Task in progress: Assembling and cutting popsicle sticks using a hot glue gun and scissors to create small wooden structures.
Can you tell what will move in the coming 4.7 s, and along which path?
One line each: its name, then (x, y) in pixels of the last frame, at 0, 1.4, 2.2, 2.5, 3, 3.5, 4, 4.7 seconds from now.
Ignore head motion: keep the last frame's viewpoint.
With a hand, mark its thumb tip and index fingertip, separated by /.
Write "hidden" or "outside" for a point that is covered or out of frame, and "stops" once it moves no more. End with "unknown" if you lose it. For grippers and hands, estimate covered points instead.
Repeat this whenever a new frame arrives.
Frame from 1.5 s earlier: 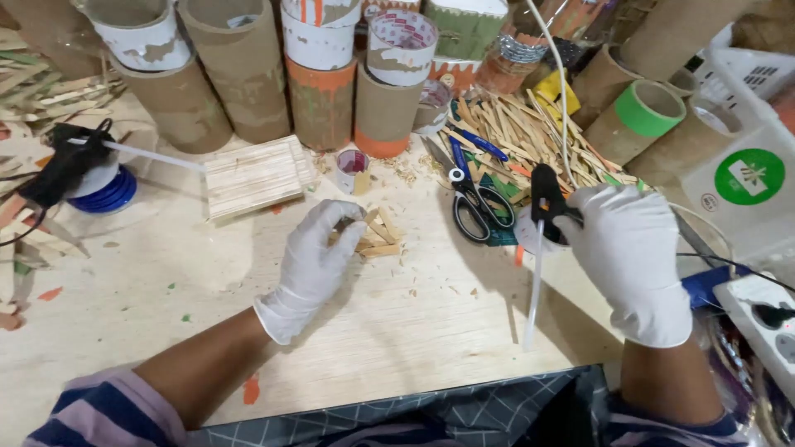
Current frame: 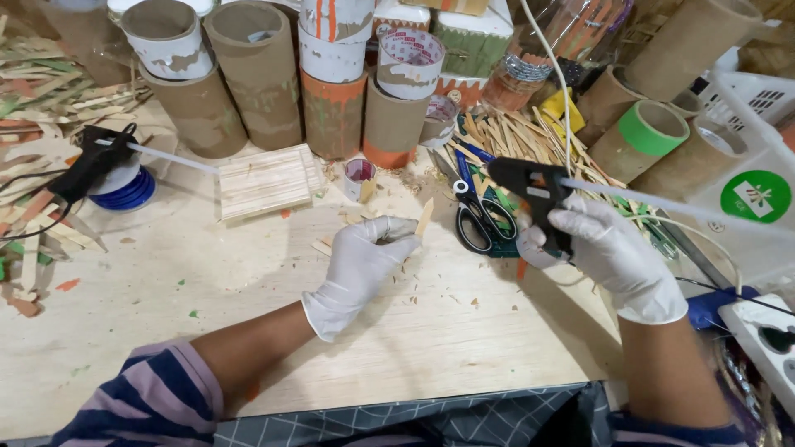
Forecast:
black hot glue gun with orange trigger: (537, 192) (489, 235) (489, 236) (488, 238) (489, 239) (488, 238) (489, 237) (484, 247)
short pointed plain wooden stick: (424, 220) (430, 232) stops
left hand: (416, 242)/(416, 225) (430, 255)/(422, 240) stops
right hand: (553, 218)/(524, 211) (491, 261)/(499, 277) (488, 261)/(507, 289) (483, 264)/(504, 296) (485, 263)/(507, 295) (482, 263)/(500, 293) (485, 260)/(506, 293) (504, 251)/(518, 250)

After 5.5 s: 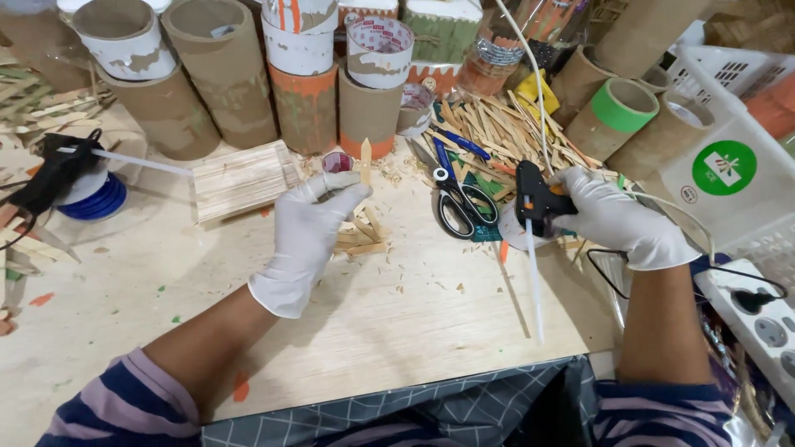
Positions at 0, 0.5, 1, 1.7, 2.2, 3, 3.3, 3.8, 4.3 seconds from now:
short pointed plain wooden stick: (365, 163) (374, 169) (384, 185) (444, 253) (472, 240) (459, 239) (440, 246) (430, 250) (427, 254)
small tube partly covered with wooden pickets: (338, 165) (338, 165) (338, 165) (338, 165) (338, 165) (376, 185) (414, 228) (421, 236) (421, 238)
left hand: (365, 188)/(361, 178) (366, 193)/(366, 184) (385, 205)/(376, 191) (436, 269)/(415, 237) (422, 249)/(412, 222) (386, 199)/(376, 197) (422, 251)/(404, 244) (431, 262)/(420, 246) (434, 263)/(422, 241)
right hand: (557, 226)/(552, 186) (552, 202)/(565, 174) (456, 368)/(457, 359) (427, 272)/(422, 250) (450, 257)/(451, 247) (462, 247)/(458, 229) (451, 254)/(458, 228) (443, 257)/(457, 235) (438, 261)/(454, 239)

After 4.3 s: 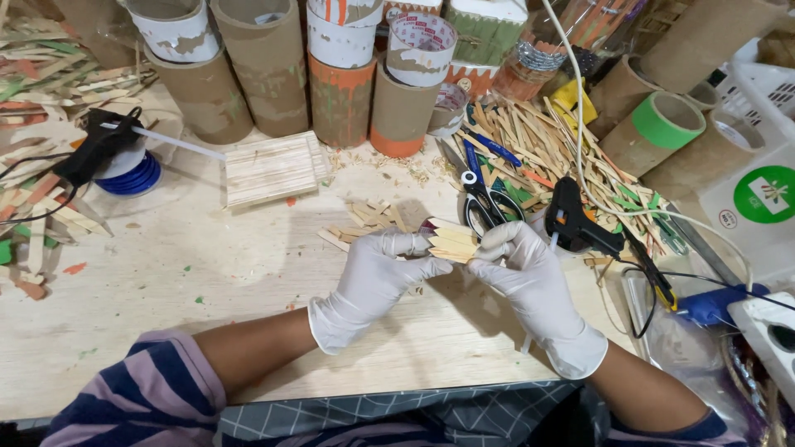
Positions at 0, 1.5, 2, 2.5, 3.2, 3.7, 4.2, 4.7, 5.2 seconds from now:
short pointed plain wooden stick: (452, 257) (443, 268) (442, 267) (444, 272) (446, 277) (444, 268) (438, 259) (437, 257) (443, 269)
small tube partly covered with wooden pickets: (450, 241) (448, 253) (449, 254) (449, 256) (451, 260) (448, 252) (442, 243) (440, 239) (446, 251)
left hand: (459, 267)/(448, 244) (451, 274)/(440, 262) (454, 275)/(437, 266) (448, 279)/(434, 266) (449, 287)/(432, 274) (452, 278)/(436, 261) (447, 269)/(433, 253) (447, 270)/(430, 250) (449, 285)/(431, 267)
right hand: (462, 265)/(480, 244) (455, 282)/(482, 261) (457, 283)/(480, 258) (456, 289)/(484, 264) (458, 294)/(503, 288) (461, 280)/(500, 271) (446, 289)/(493, 259) (478, 245)/(480, 241) (460, 274)/(471, 276)

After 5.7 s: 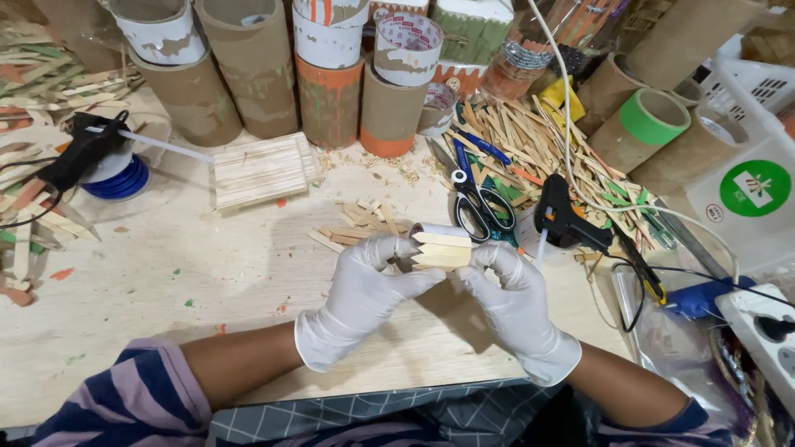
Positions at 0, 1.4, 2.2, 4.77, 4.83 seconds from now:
small tube partly covered with wooden pickets: (441, 246) (356, 165) stops
left hand: (449, 277)/(433, 256) (346, 181)/(353, 176) (339, 166)/(361, 138) outside outside
right hand: (456, 270)/(465, 272) (442, 304)/(447, 303) (440, 306)/(446, 304) unknown

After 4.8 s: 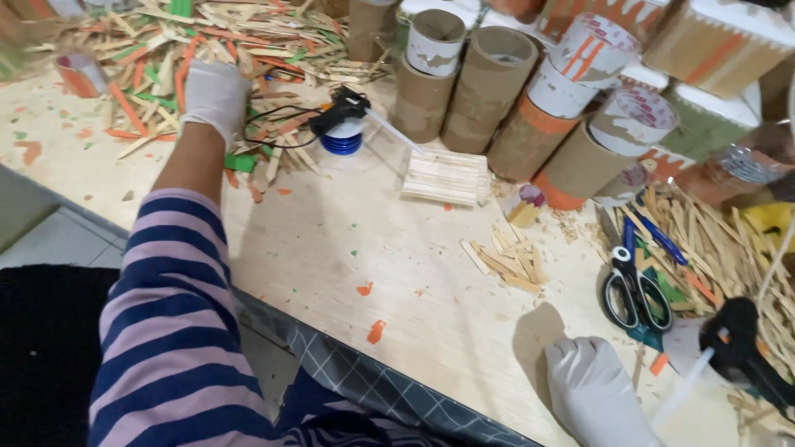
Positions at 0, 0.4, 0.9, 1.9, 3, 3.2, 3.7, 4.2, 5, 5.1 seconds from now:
green popsicle stick: hidden hidden hidden (549, 292) (506, 202) (515, 213) (507, 244) (534, 308) (529, 293) (535, 292)
black and white scissors: (627, 272) (627, 272) (627, 272) (623, 264) (668, 254) (672, 257) (637, 297) (653, 308) (601, 310) (585, 322)
left hand: (220, 105)/(232, 98) (208, 96)/(212, 93) (201, 44)/(204, 20) (538, 301)/(536, 298) (502, 218)/(508, 204) (509, 226)/(521, 198) (522, 252)/(518, 242) (555, 324)/(545, 306) (543, 302)/(544, 291) (546, 296)/(548, 283)

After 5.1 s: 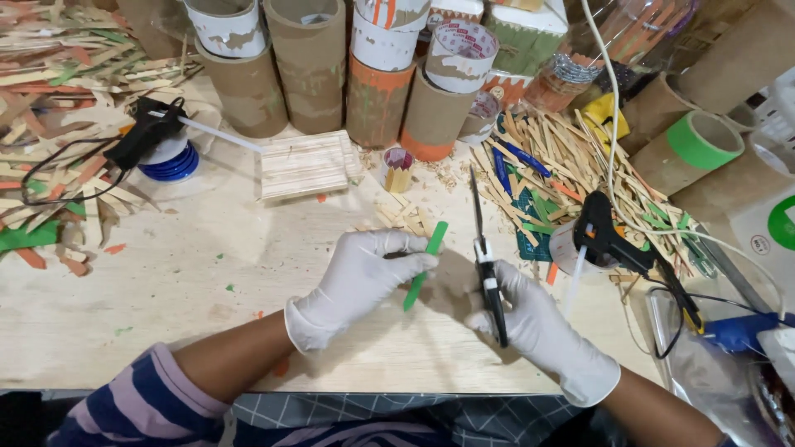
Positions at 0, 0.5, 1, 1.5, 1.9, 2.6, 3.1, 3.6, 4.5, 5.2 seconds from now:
green popsicle stick: (425, 264) (432, 283) (433, 286) (434, 290) (436, 292) (435, 295) (435, 294) (436, 295) (431, 285) (441, 248)
black and white scissors: (486, 266) (468, 288) (465, 288) (465, 290) (467, 292) (466, 292) (466, 290) (465, 291) (465, 276) (470, 292)
left hand: (435, 265)/(434, 250) (438, 277)/(442, 264) (440, 278)/(440, 263) (441, 281)/(446, 272) (446, 283)/(447, 269) (446, 284)/(448, 271) (444, 282)/(447, 277) (446, 282)/(449, 282) (444, 273)/(449, 270) (441, 259)/(441, 252)
right hand: (465, 320)/(471, 294) (477, 345)/(459, 321) (466, 341)/(453, 317) (474, 347)/(447, 315) (479, 352)/(447, 316) (480, 351)/(451, 324) (462, 330)/(461, 324) (468, 343)/(448, 308) (470, 312)/(466, 303) (466, 333)/(461, 313)

